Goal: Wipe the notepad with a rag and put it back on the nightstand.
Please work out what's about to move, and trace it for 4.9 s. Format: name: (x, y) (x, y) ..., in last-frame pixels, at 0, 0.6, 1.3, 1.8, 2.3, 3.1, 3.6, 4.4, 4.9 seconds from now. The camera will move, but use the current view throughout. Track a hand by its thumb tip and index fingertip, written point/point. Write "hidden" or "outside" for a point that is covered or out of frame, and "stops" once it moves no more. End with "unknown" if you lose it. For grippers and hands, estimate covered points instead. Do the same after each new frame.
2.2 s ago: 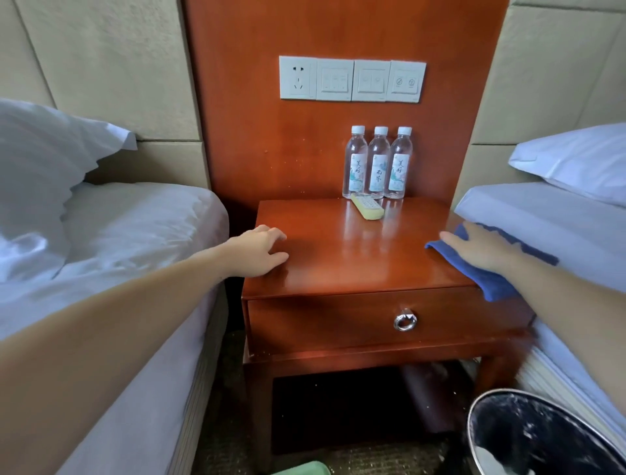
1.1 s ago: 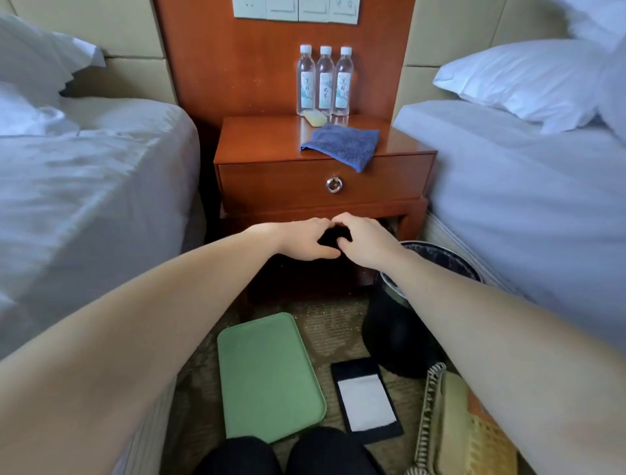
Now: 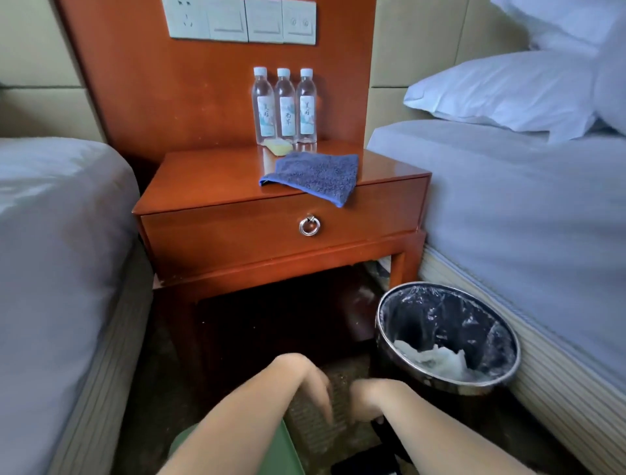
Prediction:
blue rag: (317, 175) (317, 175) (317, 175) (317, 175) (317, 175) (317, 175) (317, 175) (317, 175) (315, 152)
dark blue notepad holder: (367, 462) (367, 462) outside (344, 456) (328, 358) (212, 160) (207, 169) (238, 168) (261, 180)
white note paper: outside outside outside (346, 464) (331, 367) (199, 154) (198, 160) (225, 144) (242, 147)
right hand: (353, 418)/(357, 417) outside/(397, 468) (384, 465)/(386, 465) (342, 400)/(346, 397) (330, 294)/(329, 304) (248, 134)/(255, 138) (244, 154)/(261, 159) (292, 144)/(291, 155) (317, 148)/(306, 123)

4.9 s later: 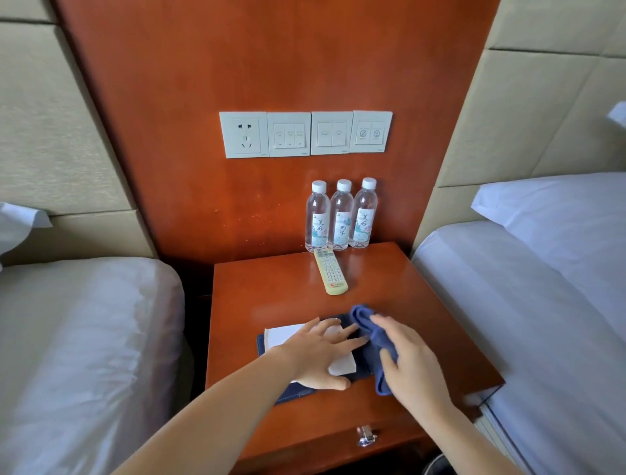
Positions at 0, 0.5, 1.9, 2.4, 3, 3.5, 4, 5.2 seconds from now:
blue rag: (379, 348) (400, 347) (433, 343) (403, 347) (395, 346) (452, 352) (476, 335) (440, 318)
dark blue notepad holder: (318, 360) (322, 355) (384, 350) (429, 342) (434, 338) (399, 347) (417, 339) (409, 353)
white note paper: (305, 351) (257, 359) (320, 334) (294, 328) stops
left hand: (347, 379)/(365, 335) (295, 390)/(292, 319) (346, 363)/(342, 300) (362, 377)/(363, 313) (357, 359)/(351, 299) (360, 365)/(360, 308) (389, 376)/(385, 324) (406, 398)/(384, 318)
right hand: (383, 351)/(374, 317) (371, 362)/(363, 329) (406, 338)/(403, 330) (372, 354)/(375, 331) (358, 353)/(358, 333) (425, 346)/(414, 323) (497, 314)/(486, 316) (421, 310)/(421, 291)

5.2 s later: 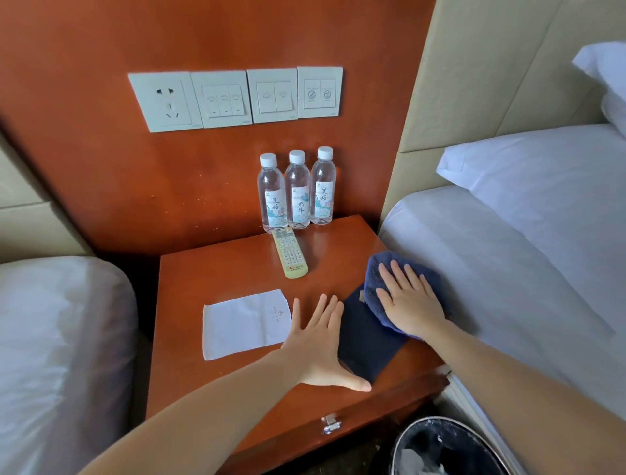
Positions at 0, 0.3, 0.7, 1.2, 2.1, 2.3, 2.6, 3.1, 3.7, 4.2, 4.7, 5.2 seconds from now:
blue rag: (405, 292) (393, 316) (380, 332) (434, 323) (442, 296) (395, 327) (367, 337) (405, 321) (407, 290) (383, 330) stops
dark blue notepad holder: (372, 333) (356, 340) (395, 301) (375, 316) (377, 323) (333, 325) (408, 308) (384, 339) (318, 291) (218, 290) (169, 345) (202, 337)
white note paper: (246, 323) (246, 323) (246, 323) (246, 323) (246, 323) (246, 323) (246, 323) (246, 323) (246, 323) (246, 323) (246, 323) (269, 335)
left hand: (369, 381)/(346, 298) (369, 380)/(331, 298) (326, 349)/(331, 305) (314, 341)/(331, 304) (303, 336)/(329, 307) (298, 329)/(319, 300) (307, 327)/(324, 303) (384, 374)/(358, 304) (286, 314)/(273, 295) (168, 316)/(215, 314) (146, 357)/(161, 350) (181, 348)/(191, 337)
right hand: (384, 286)/(385, 266) (375, 329)/(371, 309) (350, 346)/(349, 319) (413, 298)/(410, 290) (446, 279)/(440, 261) (354, 332)/(347, 306) (332, 358)/(321, 347) (420, 311)/(413, 315) (419, 280)/(429, 269) (260, 293)/(256, 285) (280, 318)/(309, 305) (315, 281)/(315, 282)

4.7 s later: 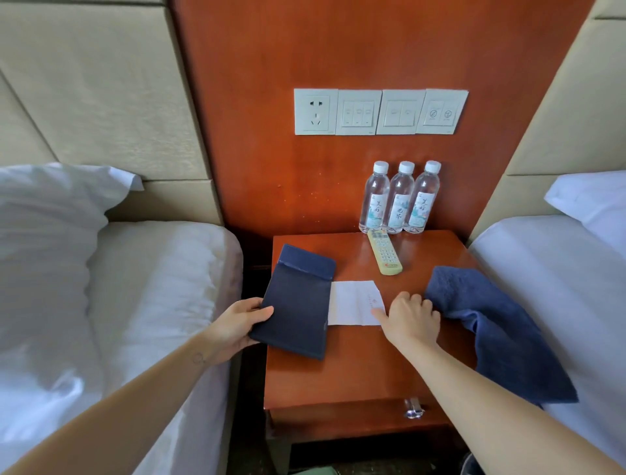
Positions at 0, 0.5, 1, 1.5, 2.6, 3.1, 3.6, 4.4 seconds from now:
blue rag: (497, 328) (497, 328) (497, 328) (497, 328) (497, 328) (497, 328) (497, 328) (539, 334)
dark blue notepad holder: (296, 302) (320, 302) (357, 314) (355, 313) (356, 324) (368, 297) (436, 260) (447, 262)
white note paper: (352, 303) (388, 308) (375, 318) (356, 322) (355, 326) (370, 301) (442, 258) (453, 263)
left hand: (275, 308)/(283, 307) (299, 308)/(305, 302) (311, 300)/(312, 279) (350, 352)/(352, 304) (354, 331)/(340, 290) (353, 291)/(343, 261) (427, 267)/(415, 239) (447, 284)/(429, 256)
right hand: (376, 305)/(402, 301) (416, 278)/(416, 279) (379, 276)/(373, 278) (362, 285)/(360, 275) (375, 295)/(375, 279) (382, 296)/(382, 278) (480, 273)/(471, 270) (496, 332)/(498, 311)

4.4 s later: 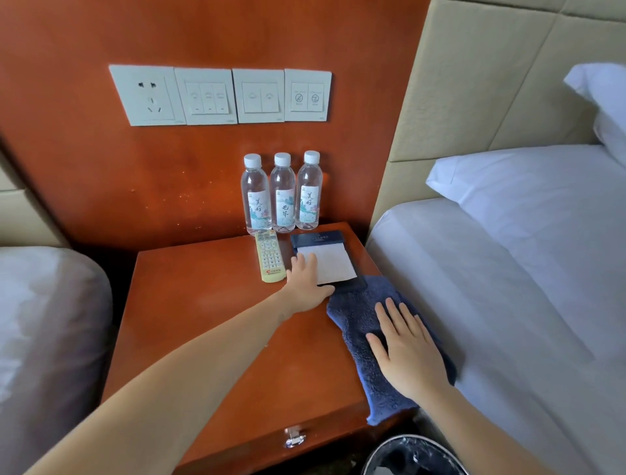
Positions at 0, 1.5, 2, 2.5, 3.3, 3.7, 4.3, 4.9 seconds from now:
blue rag: (386, 345) (156, 410) (330, 375) (340, 357) (223, 308) (197, 324) (338, 373) (385, 333)
left hand: (330, 284)/(315, 255) (158, 317)/(169, 295) (160, 319)/(170, 294) (163, 323)/(170, 295) (162, 321)/(164, 285) (123, 307)/(120, 270) (175, 351)/(178, 304) (231, 382)/(223, 327)
right hand: (373, 332)/(382, 305) (112, 439)/(122, 380) (308, 342)/(344, 323) (321, 317)/(338, 291) (190, 272)/(208, 246) (139, 302)/(143, 273) (285, 365)/(289, 332) (354, 315)/(359, 289)

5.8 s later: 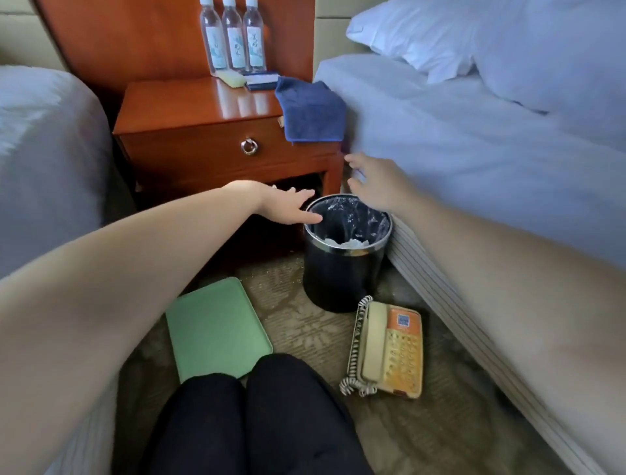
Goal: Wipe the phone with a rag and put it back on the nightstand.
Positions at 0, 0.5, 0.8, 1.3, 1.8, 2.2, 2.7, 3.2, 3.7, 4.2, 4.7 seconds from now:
beige and orange telephone: (389, 348) (389, 348) (389, 348) (388, 359) (395, 363) (395, 342) (393, 302) (318, 223) (233, 125) (224, 99) (210, 113)
left hand: (322, 216)/(312, 189) (380, 313)/(359, 291) (383, 320)/(359, 292) (383, 343)/(353, 317) (392, 347)/(370, 335) (390, 327)/(367, 319) (392, 303)/(354, 291) (300, 209)/(263, 219) (191, 64)/(166, 103) (186, 32)/(168, 66) (182, 50)/(168, 76)
right hand: (353, 180)/(346, 160) (405, 302)/(401, 301) (409, 320)/(415, 312) (396, 343)/(413, 338) (398, 337)/(419, 337) (405, 319)/(423, 317) (406, 292)/(427, 288) (331, 204)/(351, 206) (252, 90)/(252, 92) (237, 52)/(237, 53) (220, 62)/(221, 58)

